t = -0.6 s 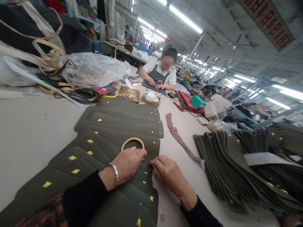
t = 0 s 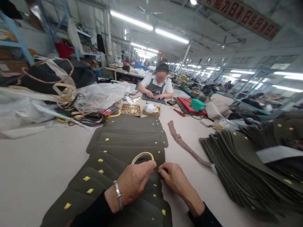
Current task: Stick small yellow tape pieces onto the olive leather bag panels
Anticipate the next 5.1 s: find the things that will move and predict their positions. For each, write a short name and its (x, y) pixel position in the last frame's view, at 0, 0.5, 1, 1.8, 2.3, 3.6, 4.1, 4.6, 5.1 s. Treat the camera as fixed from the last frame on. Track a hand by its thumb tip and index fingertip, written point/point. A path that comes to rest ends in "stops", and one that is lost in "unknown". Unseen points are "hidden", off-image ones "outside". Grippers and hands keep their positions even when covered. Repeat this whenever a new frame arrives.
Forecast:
yellow tape roll: (143, 163) (146, 167) (145, 156) (144, 157) (143, 160) (141, 159) (145, 158) stops
small yellow tape piece: hidden hidden (171, 157) (156, 145) (155, 149) (159, 157) (156, 171) stops
left hand: (150, 171)/(157, 169) (154, 174)/(161, 158) (156, 165)/(156, 171) (151, 168)/(153, 170) (150, 168)/(153, 171) (151, 168)/(152, 170) (153, 167)/(156, 166) (154, 168)/(156, 154) (153, 167)/(155, 168)
right hand: (162, 170)/(158, 173) (163, 174)/(158, 174) (162, 164)/(161, 167) (160, 152)/(158, 153) (161, 154)/(158, 156) (162, 159)/(161, 162) (166, 168)/(163, 165) (161, 168)/(155, 166) (161, 168)/(157, 171)

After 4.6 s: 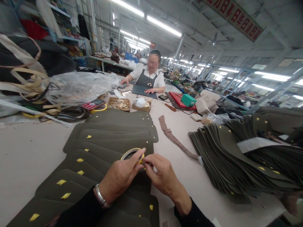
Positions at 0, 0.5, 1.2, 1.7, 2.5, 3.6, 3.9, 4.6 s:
yellow tape roll: (132, 158) (131, 158) (128, 154) stops
small yellow tape piece: hidden (143, 162) (148, 161) (147, 160) hidden hidden (145, 169) (145, 169)
small yellow tape piece: hidden hidden hidden hidden hidden (142, 156) (148, 148) (147, 150)
left hand: (141, 166)/(144, 150) (140, 164)/(143, 165) (137, 162)/(140, 164) (138, 164)/(139, 166) (136, 163)/(142, 163) (138, 159)/(139, 164) (138, 161)/(141, 164) (135, 161)/(138, 162)
right hand: (148, 165)/(142, 163) (149, 165)/(144, 168) (150, 160)/(150, 163) (149, 160)/(147, 157) (150, 164)/(145, 167) (146, 157)/(144, 160) (149, 148)/(149, 151) (152, 150)/(149, 149)

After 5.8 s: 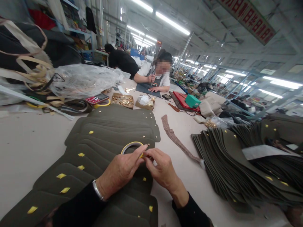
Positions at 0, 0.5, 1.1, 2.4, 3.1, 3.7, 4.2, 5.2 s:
yellow tape roll: (133, 152) (131, 151) (128, 144) (128, 150) (130, 151) (135, 150) (134, 148) (129, 145)
small yellow tape piece: hidden (143, 156) (149, 148) (150, 160) hidden hidden hidden hidden
small yellow tape piece: hidden hidden hidden hidden hidden (143, 156) (150, 150) (147, 144)
left hand: (140, 160)/(146, 146) (139, 159)/(142, 160) (138, 152)/(138, 154) (139, 159)/(139, 162) (139, 157)/(146, 145) (141, 159)/(144, 155) (142, 158)/(143, 161) (138, 157)/(141, 159)
right hand: (148, 158)/(143, 157) (148, 159)/(144, 162) (149, 147)/(149, 149) (152, 161)/(149, 159) (149, 161)/(144, 163) (150, 159)/(146, 162) (150, 148)/(150, 150) (151, 146)/(147, 147)

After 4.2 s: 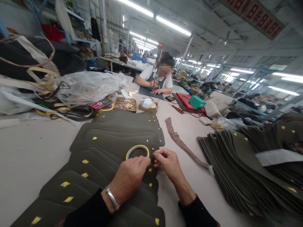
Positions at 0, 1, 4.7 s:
yellow tape roll: (138, 155) (137, 151) (35, 164)
bunch of olive leather panels: (96, 189) (96, 189) outside
small yellow tape piece: (154, 155) (151, 150) hidden
right hand: (154, 154)/(154, 156) (155, 151)/(152, 152) outside

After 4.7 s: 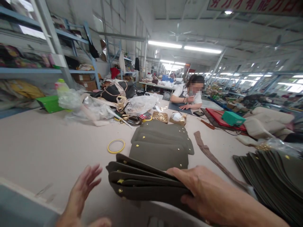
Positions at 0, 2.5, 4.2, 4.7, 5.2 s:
bunch of olive leather panels: (159, 184) (171, 194) (177, 203) stops
left hand: (109, 212)/(94, 170) (169, 194)/(195, 189) unknown
right hand: (188, 200)/(172, 188) outside (230, 218)/(236, 214) (229, 221)/(233, 222) (230, 222)/(232, 222)

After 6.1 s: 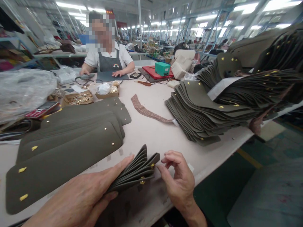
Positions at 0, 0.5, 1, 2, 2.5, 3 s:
bunch of olive leather panels: (107, 192) (109, 191) (104, 194) (107, 182) (167, 126) (220, 78)
right hand: (164, 166)/(165, 157) (149, 212)/(156, 146) (141, 189)/(157, 148) (128, 194)/(138, 165) unknown

